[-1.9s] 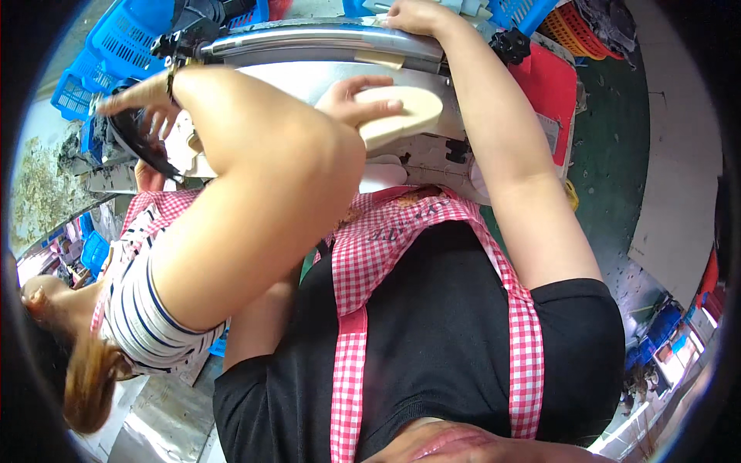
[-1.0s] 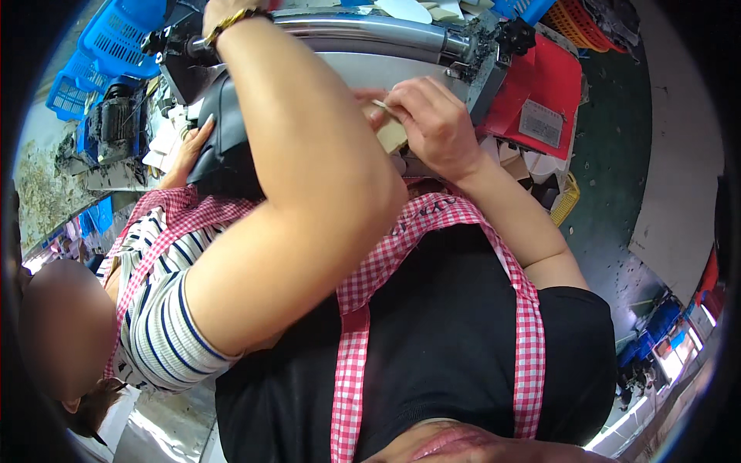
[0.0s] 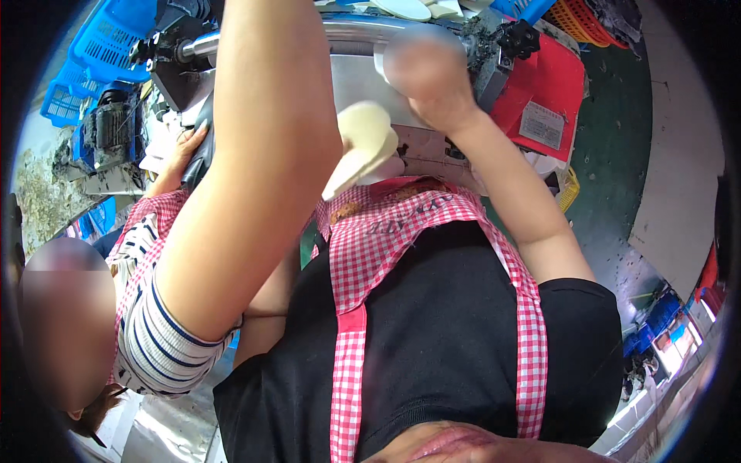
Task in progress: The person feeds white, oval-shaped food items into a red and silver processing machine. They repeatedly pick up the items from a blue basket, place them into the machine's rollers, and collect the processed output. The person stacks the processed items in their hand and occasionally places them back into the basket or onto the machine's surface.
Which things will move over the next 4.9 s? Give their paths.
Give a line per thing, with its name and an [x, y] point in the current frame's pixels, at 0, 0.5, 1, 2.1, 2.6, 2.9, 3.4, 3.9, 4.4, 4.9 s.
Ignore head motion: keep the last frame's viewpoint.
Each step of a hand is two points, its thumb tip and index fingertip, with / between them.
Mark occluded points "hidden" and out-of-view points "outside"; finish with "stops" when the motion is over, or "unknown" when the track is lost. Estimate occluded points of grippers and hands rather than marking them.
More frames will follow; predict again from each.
stack of cream oval pads: [364, 141] [374, 118] [369, 113] [369, 123] hidden hidden hidden hidden hidden hidden
stack of white oval pads: [382, 170] [382, 170] [382, 170] [382, 170] [376, 167] [382, 163] [370, 171] [382, 122] [387, 102] [357, 148]
cream oval pad: [384, 60] [377, 5] hidden hidden hidden hidden hidden hidden hidden hidden
left hand: [342, 137]/[346, 126] [368, 110]/[364, 90] [362, 109]/[362, 80] [358, 112]/[361, 109] [376, 168]/[372, 153] [369, 178]/[371, 150] [358, 171]/[352, 132] [375, 99]/[377, 84] [379, 70]/[388, 86] [352, 164]/[359, 148]
right hand: [395, 83]/[394, 79] [388, 9]/[391, 7] [384, 83]/[385, 69] [384, 48]/[389, 43] [384, 37]/[395, 40] [372, 67]/[381, 60] [384, 156]/[377, 126] [386, 69]/[382, 61] [382, 9]/[391, 9] [400, 80]/[398, 74]

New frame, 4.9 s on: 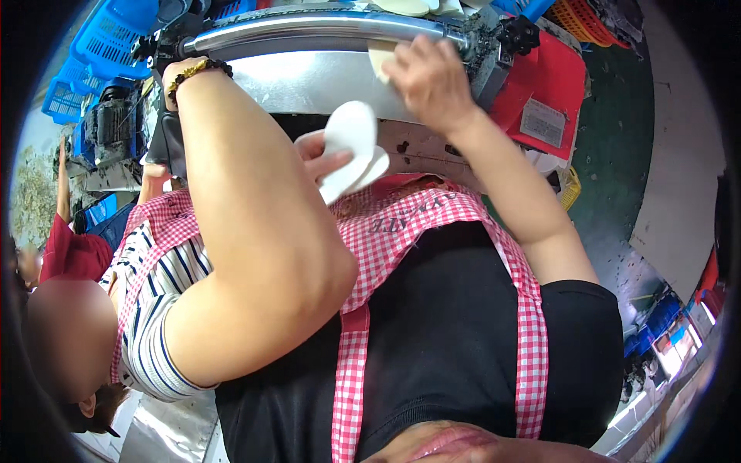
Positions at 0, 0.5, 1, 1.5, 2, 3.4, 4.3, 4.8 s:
stack of white oval pads: [350, 150] [373, 138] [370, 77] [376, 81] hidden hidden hidden hidden
pile of white and cream oval pads: [423, 6] [423, 6] [423, 6] [423, 6] [423, 6] [423, 6] [423, 6] outside
white oval pad: [383, 60] [369, 7] hidden hidden hidden hidden hidden hidden
small cream pad: hidden hidden hidden hidden [517, 161] [367, 5] hidden hidden
left hand: [347, 166]/[354, 149] [371, 121]/[371, 108] [364, 70]/[365, 76] [364, 170]/[367, 166] [401, 183]/[403, 175] [364, 77]/[369, 84] [366, 16]/[346, 9] [402, 13]/outside
right hand: [393, 79]/[390, 72] [369, 13]/[374, 9] [366, 15]/[367, 7] [373, 97]/[375, 92] [508, 183]/[516, 178] [362, 14]/[376, 7] outside [420, 11]/[418, 15]

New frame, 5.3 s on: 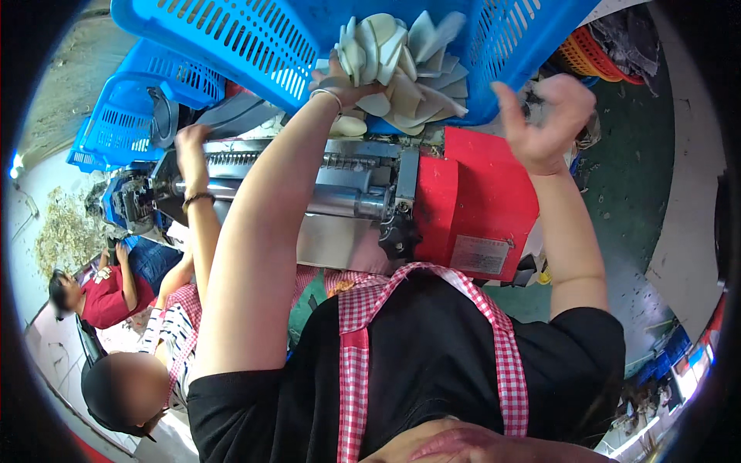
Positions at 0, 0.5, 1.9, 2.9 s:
large blue plastic basket: [370, 35] [359, 28] [385, 39] [366, 19]
pile of white and cream oval pads: [396, 69] [396, 70] [483, 61] [470, 37]
left hand: [384, 95]/[335, 45] [345, 114]/[327, 92] [441, 97]/[397, 24] [426, 75]/[381, 19]
right hand: [483, 88]/[528, 50] [489, 74]/[493, 56] outside [519, 111]/[536, 100]

